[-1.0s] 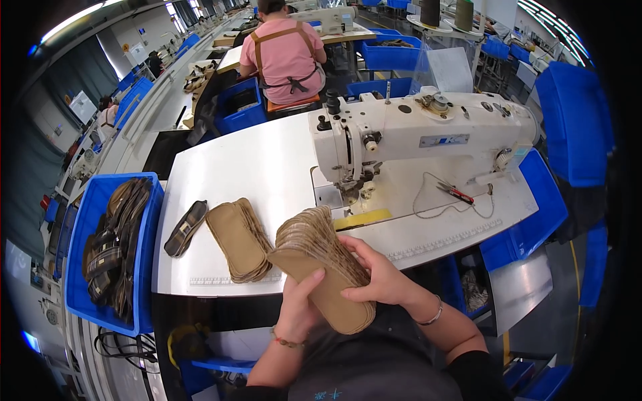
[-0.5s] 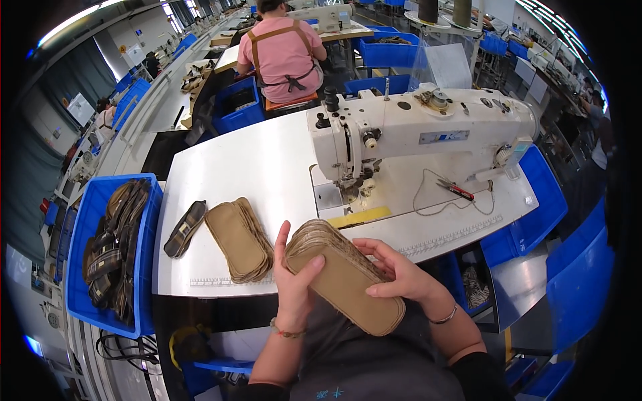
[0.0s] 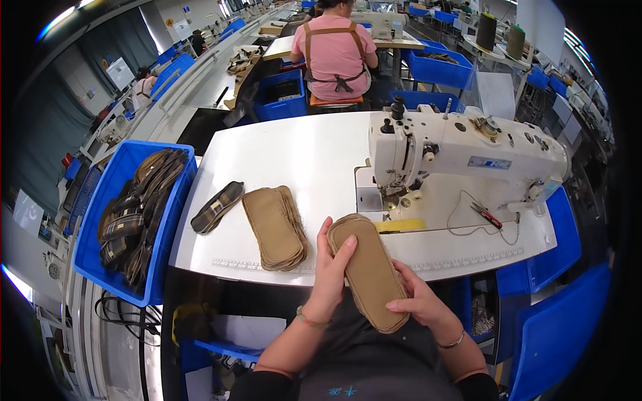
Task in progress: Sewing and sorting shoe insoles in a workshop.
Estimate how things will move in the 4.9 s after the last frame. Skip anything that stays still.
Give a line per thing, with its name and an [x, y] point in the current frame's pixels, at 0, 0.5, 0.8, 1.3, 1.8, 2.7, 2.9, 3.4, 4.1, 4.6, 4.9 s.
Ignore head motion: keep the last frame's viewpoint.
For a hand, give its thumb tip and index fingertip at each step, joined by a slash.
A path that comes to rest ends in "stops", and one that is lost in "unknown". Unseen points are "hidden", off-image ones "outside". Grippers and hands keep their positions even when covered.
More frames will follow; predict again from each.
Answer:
stack of tan insoles: [368, 272] [355, 240] [334, 222] [248, 216] [260, 211] [337, 229] [337, 234] [336, 231] [337, 219] stops
stack of tan insoles: [275, 228] [275, 228] [270, 215] hidden hidden hidden hidden hidden hidden hidden hidden
left hand: [353, 238]/[333, 220] [343, 247]/[313, 211] [305, 248]/[295, 220] [239, 247]/[235, 224] [223, 232]/[215, 210] [322, 235]/[310, 215] [323, 233]/[314, 212] [320, 232]/[307, 213] [317, 228]/[308, 210] [319, 229]/[311, 212] [311, 231]/[305, 214]
right hand: [388, 306]/[385, 261] [375, 268]/[370, 234] [348, 244]/[350, 222] [262, 239]/[275, 218] [267, 232]/[265, 233] [328, 265]/[349, 218] [343, 239]/[349, 223] [348, 226]/[344, 227] [346, 218]/[343, 215] [342, 217]/[340, 216] [341, 220]/[338, 219]

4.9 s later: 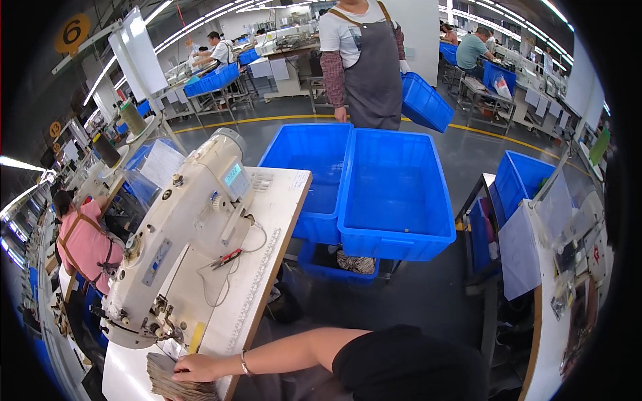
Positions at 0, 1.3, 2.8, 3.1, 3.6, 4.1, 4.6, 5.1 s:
stack of tan insoles: [178, 380] hidden [180, 384] [174, 379] [162, 372] [174, 377] [164, 373] [156, 373]
left hand: [177, 399]/[168, 393] [171, 388]/[161, 391] [174, 388]/[157, 388] [178, 392]/[158, 388] [165, 384]/[150, 375] [164, 392]/[156, 388] outside/[166, 393] outside/[178, 386]
right hand: [175, 378]/[181, 374] [182, 379]/[191, 375] [168, 383]/[166, 372] [167, 381]/[168, 380] [165, 384]/[167, 388] [166, 378]/[168, 376] [175, 393]/[179, 382] [177, 390]/[171, 387]

